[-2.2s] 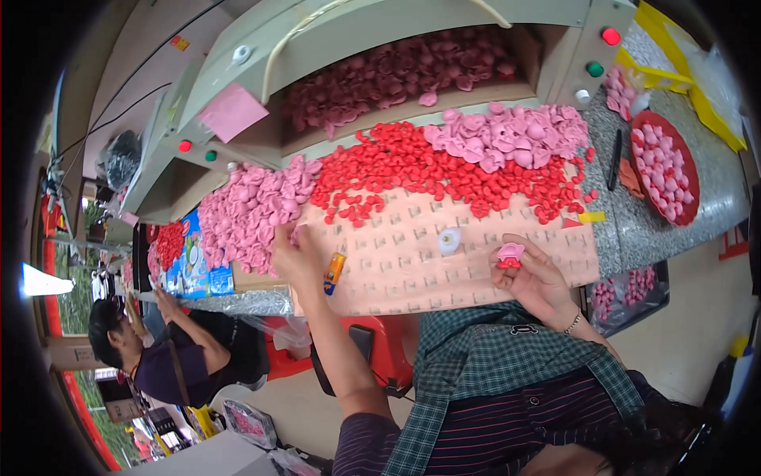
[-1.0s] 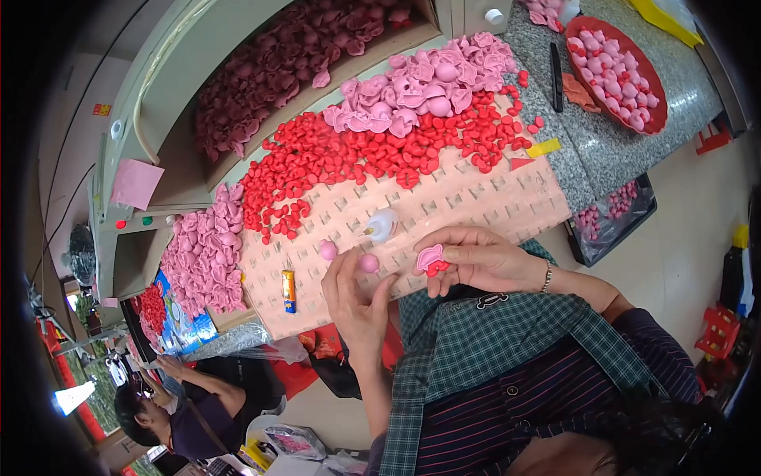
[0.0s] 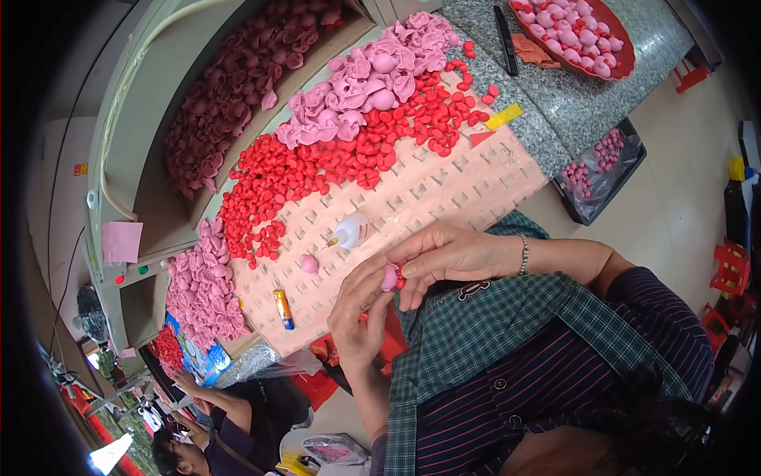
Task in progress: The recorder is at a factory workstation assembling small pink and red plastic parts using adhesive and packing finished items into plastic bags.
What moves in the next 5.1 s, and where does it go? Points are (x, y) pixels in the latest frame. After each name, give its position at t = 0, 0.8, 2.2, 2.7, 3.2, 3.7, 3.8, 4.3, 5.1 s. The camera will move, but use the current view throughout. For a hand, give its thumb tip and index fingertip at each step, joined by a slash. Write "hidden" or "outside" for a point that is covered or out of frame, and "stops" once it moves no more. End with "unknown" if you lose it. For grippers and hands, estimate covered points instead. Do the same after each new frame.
pink plastic toy body with red feet: (395, 277) (389, 280) (388, 279) (388, 277) (386, 270) (387, 274) (392, 278) (402, 281) (412, 292)
pink plastic half shell: (388, 278) (378, 282) (379, 281) (382, 278) (380, 268) (381, 270) (388, 273) (399, 278) (408, 294)
left hand: (390, 291)/(382, 271) (384, 295)/(367, 277) (384, 295)/(366, 277) (389, 293)/(374, 275) (389, 273)/(372, 260) (392, 272)/(376, 263) (396, 272)/(382, 263) (406, 279)/(390, 266) (402, 300)/(390, 297)
right hand: (406, 265)/(383, 271) (401, 274)/(377, 277) (398, 274)/(374, 275) (397, 274)/(378, 278) (394, 265)/(372, 266) (396, 257)/(379, 271) (395, 257)/(385, 274) (402, 267)/(399, 281) (421, 309)/(389, 286)

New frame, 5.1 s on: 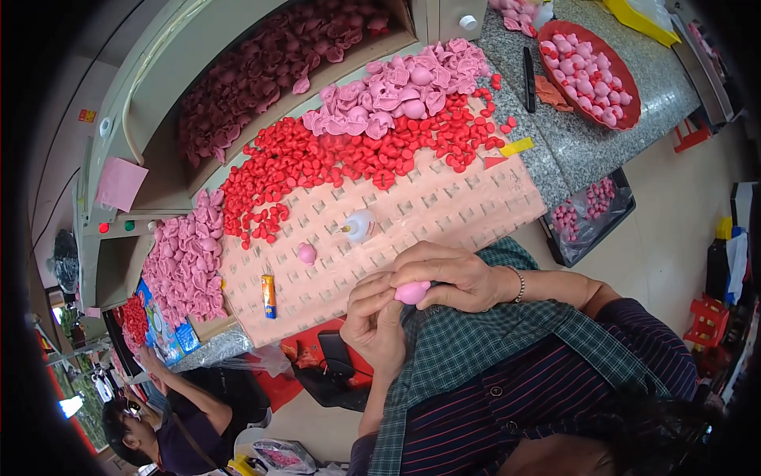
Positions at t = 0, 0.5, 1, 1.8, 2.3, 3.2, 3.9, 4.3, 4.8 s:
pink plastic toy body with red feet: (413, 292) (407, 280) (403, 283) (406, 283) (401, 283) (401, 283) (396, 281) (399, 278) (408, 263)
pink plastic half shell: (409, 293) (404, 281) (399, 284) (404, 284) (399, 284) (399, 282) (394, 281) (397, 274) hidden
left hand: (400, 300)/(390, 294) (395, 290)/(383, 282) (403, 293)/(380, 284) (407, 296)/(387, 282) (405, 299)/(384, 290) (402, 299)/(384, 285) (393, 294)/(379, 280) (374, 269)/(388, 275) (407, 275)/(390, 260)
right hand: (420, 309)/(393, 282) (415, 299)/(388, 272) (417, 287)/(390, 275) (416, 289)/(397, 272) (413, 288)/(406, 277) (414, 294)/(408, 276) (413, 286)/(404, 273) (411, 277)/(393, 267) (420, 263)/(403, 249)

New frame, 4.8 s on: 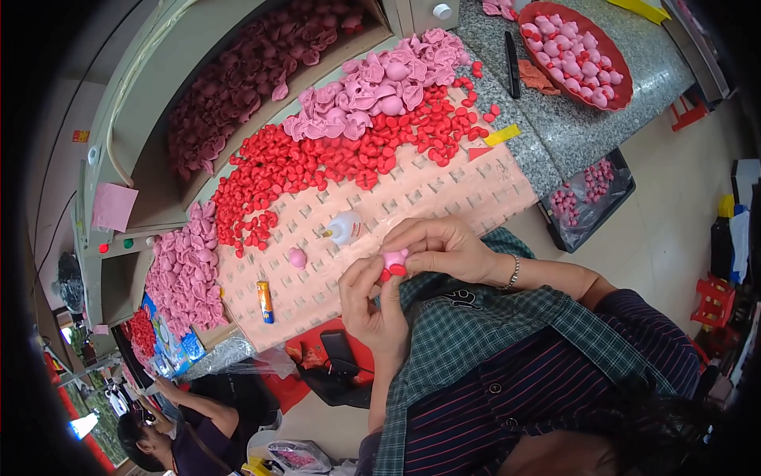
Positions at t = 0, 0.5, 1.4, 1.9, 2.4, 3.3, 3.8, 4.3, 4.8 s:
pink plastic toy body with red feet: (395, 263) (387, 269) (383, 264) (386, 260) (407, 238) (409, 235) (403, 237) (400, 242) (390, 254)
left hand: (396, 274)/(377, 261) (385, 276)/(371, 260) (382, 275)/(365, 264) (395, 266)/(371, 253) (410, 252)/(391, 238) (410, 250)/(394, 241) (406, 251)/(390, 241) (402, 257)/(387, 245) (393, 264)/(378, 254)
right hand: (407, 262)/(388, 249) (400, 269)/(388, 261) (396, 265)/(385, 257) (401, 258)/(384, 247) (416, 235)/(397, 225) (421, 232)/(399, 222) (417, 233)/(395, 224) (414, 241)/(396, 230) (402, 249)/(386, 238)

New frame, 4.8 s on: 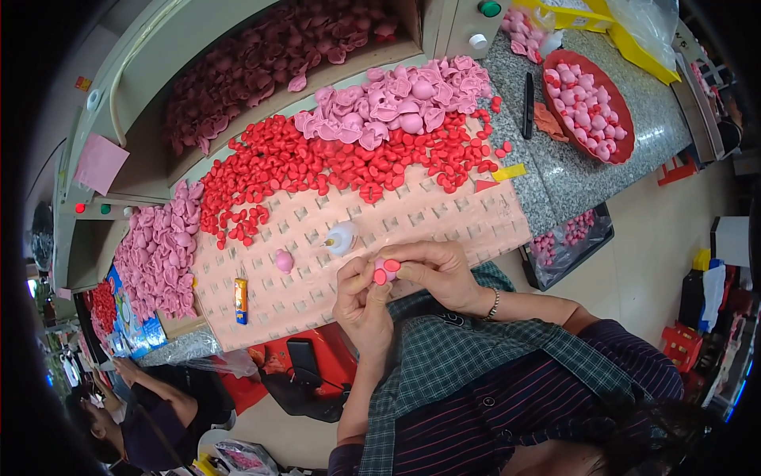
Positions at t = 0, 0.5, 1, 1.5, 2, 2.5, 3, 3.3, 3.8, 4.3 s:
pink plastic toy body with red feet: (385, 271) (393, 267) (404, 267) (406, 265) (404, 267) (401, 264) (401, 265) (399, 267) (400, 268) (393, 266)
left hand: (386, 282)/(373, 270) (390, 279)/(379, 267) (396, 280)/(388, 266) (396, 278)/(390, 263) (393, 277)/(386, 266) (398, 276)/(384, 260) (390, 279)/(382, 266) (392, 281)/(381, 270) (392, 280)/(382, 272) (385, 276)/(374, 266)
right hand: (398, 268)/(384, 255) (404, 267)/(391, 253) (413, 267)/(402, 250) (413, 265)/(403, 250) (412, 266)/(402, 252) (411, 263)/(395, 245) (409, 268)/(394, 250) (407, 269)/(390, 255) (406, 269)/(389, 261) (403, 267)/(387, 254)

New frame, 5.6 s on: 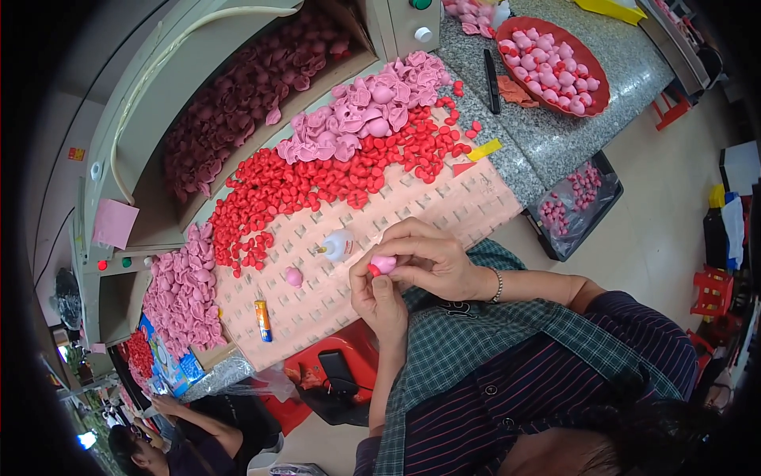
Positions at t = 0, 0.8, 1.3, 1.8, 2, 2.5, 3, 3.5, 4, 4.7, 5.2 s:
pink plastic toy body with red feet: (382, 265) (384, 273) (383, 269) (377, 265) (374, 266) (381, 259) (382, 259) (384, 257) (383, 259) (389, 261) (397, 256)
left hand: (375, 280)/(374, 256) (379, 280)/(378, 257) (371, 276)/(380, 261) (361, 271)/(376, 248) (382, 272)/(381, 244) (391, 268)/(377, 248) (394, 264)/(379, 245) (398, 262)/(381, 242) (394, 264)/(379, 242) (400, 270)/(370, 259) (408, 264)/(379, 254)
right hand: (395, 273)/(380, 254) (397, 281)/(388, 263) (396, 281)/(390, 259) (391, 274)/(381, 255) (393, 272)/(382, 258) (398, 271)/(383, 246) (396, 267)/(387, 254) (396, 265)/(388, 247) (397, 267)/(386, 249) (403, 265)/(385, 246) (415, 262)/(387, 241)

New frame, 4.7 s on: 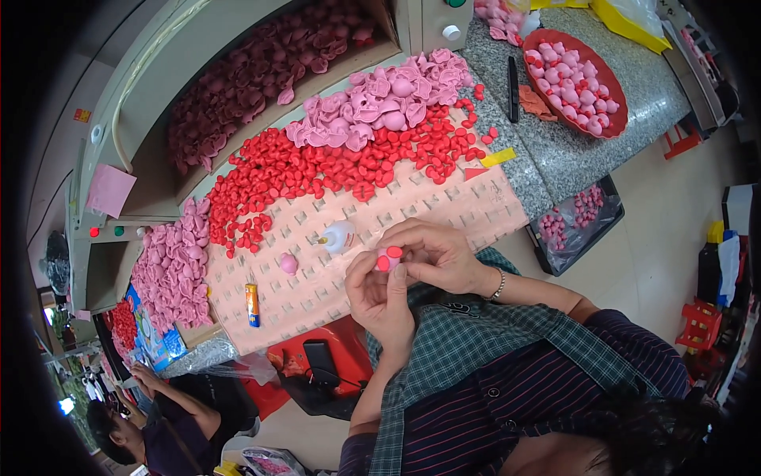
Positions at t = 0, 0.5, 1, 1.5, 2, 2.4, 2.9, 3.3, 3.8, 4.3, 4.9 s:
pink plastic toy body with red feet: (389, 258) (398, 255) (399, 255) (399, 252) (401, 256) (400, 260) (397, 265) (395, 270) (397, 271) stops
left hand: (399, 269)/(370, 255) (409, 264)/(380, 250) (398, 268)/(391, 261) (400, 265)/(391, 262) (398, 270)/(391, 264) (399, 273)/(391, 267) (392, 277)/(381, 270) (393, 279)/(373, 272) (393, 279)/(382, 264) (400, 280)/(390, 266) (399, 280)/(391, 269)
right hand: (404, 264)/(387, 243) (416, 263)/(390, 238) (408, 263)/(390, 247) (408, 259)/(389, 247) (407, 262)/(389, 253) (404, 266)/(387, 259) (405, 274)/(388, 265) (405, 279)/(386, 267) (404, 279)/(391, 267) stops

